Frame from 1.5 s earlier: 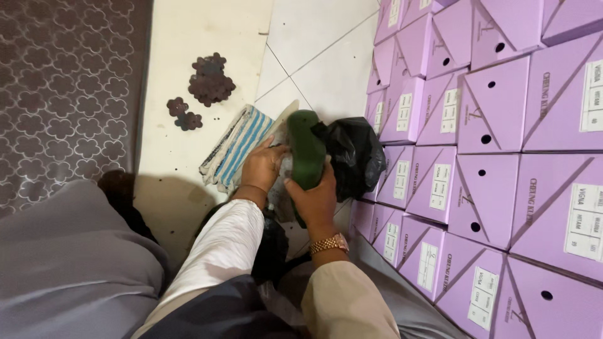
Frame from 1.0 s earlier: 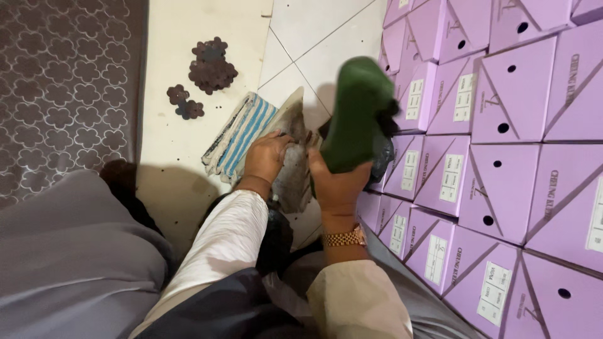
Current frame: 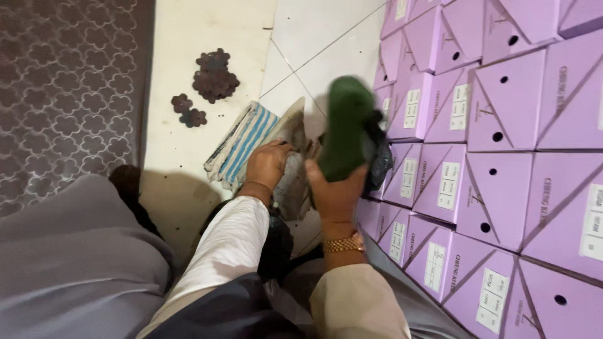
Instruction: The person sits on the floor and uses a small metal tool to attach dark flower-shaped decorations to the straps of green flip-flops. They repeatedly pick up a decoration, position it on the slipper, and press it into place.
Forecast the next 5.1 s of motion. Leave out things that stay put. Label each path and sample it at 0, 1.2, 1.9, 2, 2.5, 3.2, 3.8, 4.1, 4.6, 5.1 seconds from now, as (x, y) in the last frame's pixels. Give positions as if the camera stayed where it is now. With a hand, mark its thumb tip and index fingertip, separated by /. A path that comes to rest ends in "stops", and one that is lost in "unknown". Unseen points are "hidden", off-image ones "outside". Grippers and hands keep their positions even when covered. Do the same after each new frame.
green plastic shoe last: (345, 132) (307, 155) (337, 171) (335, 175) (323, 153) (332, 153) stops
thin metal hole punch: hidden hidden hidden hidden hidden (300, 150) (312, 144) (308, 138) (311, 137) (293, 149)
dark flower-shaped decoration: hidden hidden hidden hidden (284, 150) (285, 149) (302, 125) (308, 122) (313, 122) (278, 102)
left hand: (286, 152)/(290, 149) (283, 150)/(293, 143) (291, 153)/(291, 149) (291, 153)/(290, 147) (277, 160)/(274, 132) (277, 159)/(278, 143) (298, 126)/(297, 117) (301, 126)/(303, 120) (304, 125)/(304, 122) (276, 106)/(272, 102)
right hand: (308, 168)/(339, 148) (293, 182)/(321, 159) (313, 181)/(334, 180) (313, 179)/(331, 181) (314, 169)/(337, 152) (297, 154)/(298, 149) (309, 143)/(312, 143) (316, 136)/(304, 145) (311, 137)/(309, 136) (301, 146)/(290, 156)

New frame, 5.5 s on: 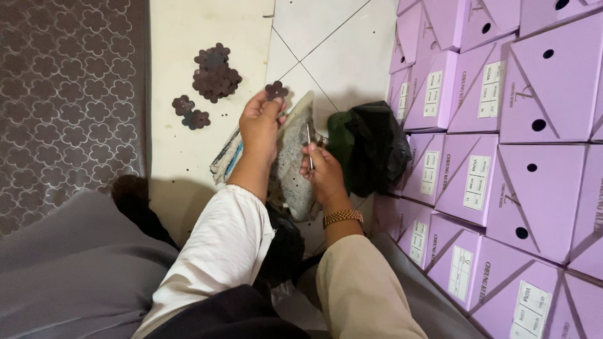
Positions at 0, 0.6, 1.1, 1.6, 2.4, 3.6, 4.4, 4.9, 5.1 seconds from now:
thin metal hole punch: (310, 148) (300, 156) (301, 159) hidden hidden (330, 177) (322, 157) (316, 143) (320, 143)
dark flower-shaped decoration: hidden hidden hidden hidden hidden hidden (286, 136) (288, 138) (264, 134)
triangular grey stone slab: (295, 160) (295, 160) (295, 160) (305, 159) (289, 147) (284, 140) stops
left hand: (278, 100)/(273, 89) (256, 102)/(254, 99) (259, 247)/(255, 244) (273, 161)/(256, 143) (269, 156)/(253, 141) (275, 234)/(270, 230) (286, 143)/(281, 138) (284, 138)/(284, 132) (271, 132)/(268, 118)
right hand: (312, 146)/(303, 152) (297, 156)/(293, 161) (299, 168)/(303, 163) (318, 155)/(318, 151) (314, 139)/(308, 136) (320, 167)/(313, 166) (311, 130)/(291, 130) (292, 140)/(291, 140) (308, 140)/(310, 134)

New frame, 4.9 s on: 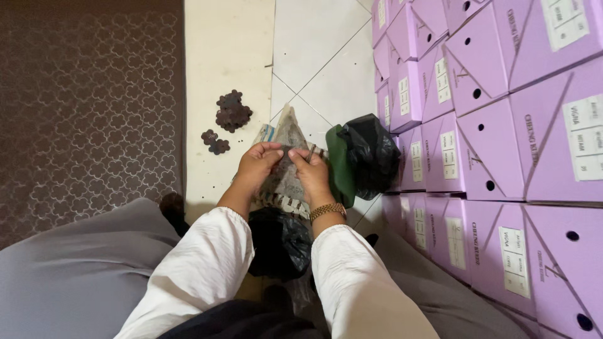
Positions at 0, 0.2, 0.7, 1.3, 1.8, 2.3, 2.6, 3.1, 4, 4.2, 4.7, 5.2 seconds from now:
thin metal hole punch: (312, 153) (318, 155) (313, 167) (309, 158) (304, 157) stops
dark flower-shaped decoration: (286, 151) (268, 150) (285, 157) (281, 155) stops
left hand: (281, 149)/(282, 145) (272, 147)/(270, 138) (284, 160)/(280, 154) (278, 164)/(273, 156) (277, 163)/(274, 153) (278, 163)/(274, 161) (279, 162)/(276, 160) (280, 165)/(273, 157) (278, 160)/(275, 154) (283, 161)/(280, 156) (282, 162)/(279, 157) (278, 160)/(276, 152)
right hand: (290, 153)/(291, 153) (306, 153)/(308, 149) (315, 165)/(311, 155) (309, 156)/(304, 154) (300, 155)/(301, 153) (299, 157)/(301, 155) (300, 160)/(302, 158) (295, 158)/(297, 155) (302, 157)/(304, 154) (294, 158)/(297, 154) stops

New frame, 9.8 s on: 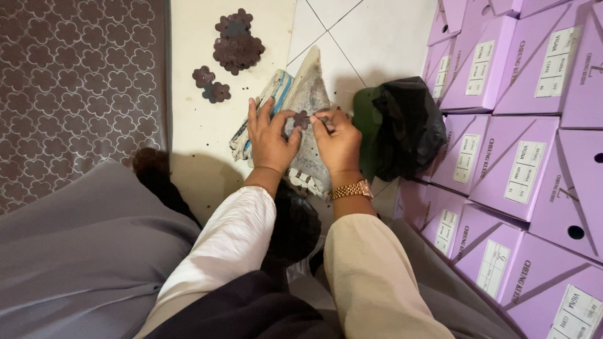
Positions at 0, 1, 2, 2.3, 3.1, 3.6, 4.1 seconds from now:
green plastic shoe last: (368, 132) (368, 132) (365, 132) (381, 133) (410, 119) (354, 108) (328, 119)
thin metal hole punch: (321, 119) (312, 121) stops
left hand: (297, 132)/(293, 117) (304, 124)/(306, 109) (308, 120)/(307, 112) (309, 119)/(309, 112) stops
right hand: (313, 119)/(318, 116) (304, 122)/(312, 118) (340, 157)/(382, 141) (367, 143)/(347, 142) (338, 159)/(381, 135) (318, 156)/(371, 124) (308, 161)/(355, 124)

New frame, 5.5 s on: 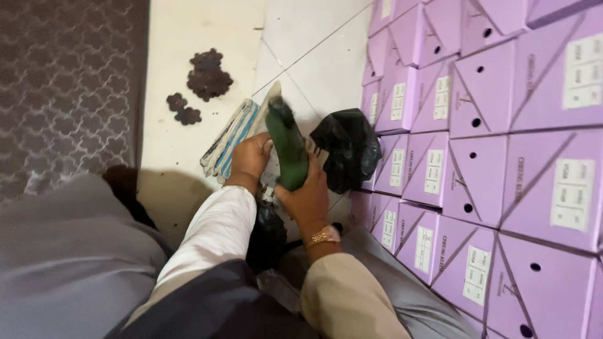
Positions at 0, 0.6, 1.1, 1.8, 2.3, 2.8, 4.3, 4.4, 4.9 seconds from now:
green plastic shoe last: (287, 146) (307, 166) (314, 162) (325, 159) stops
thin metal hole punch: hidden (273, 139) (269, 139) (293, 147) (310, 147) (321, 146) (302, 137) (301, 136) (294, 151)
dark flower-shaped decoration: hidden hidden hidden (291, 136) (299, 127) (316, 132) (298, 125) (296, 125) (262, 111)
left hand: (274, 141)/(274, 134) (273, 141)/(272, 134) (266, 144)/(269, 137) (287, 148)/(290, 139) (300, 132)/(300, 122) (306, 137)/(311, 129) (293, 132)/(292, 125) (293, 132)/(293, 126) (266, 114)/(263, 109)
right hand: (279, 186)/(314, 151) (284, 182)/(313, 172) (293, 175)/(310, 173) (291, 156)/(292, 143) (311, 152)/(314, 150) (318, 149)/(321, 145) (301, 140)/(302, 139) (302, 141)/(303, 141) (297, 145)/(286, 155)

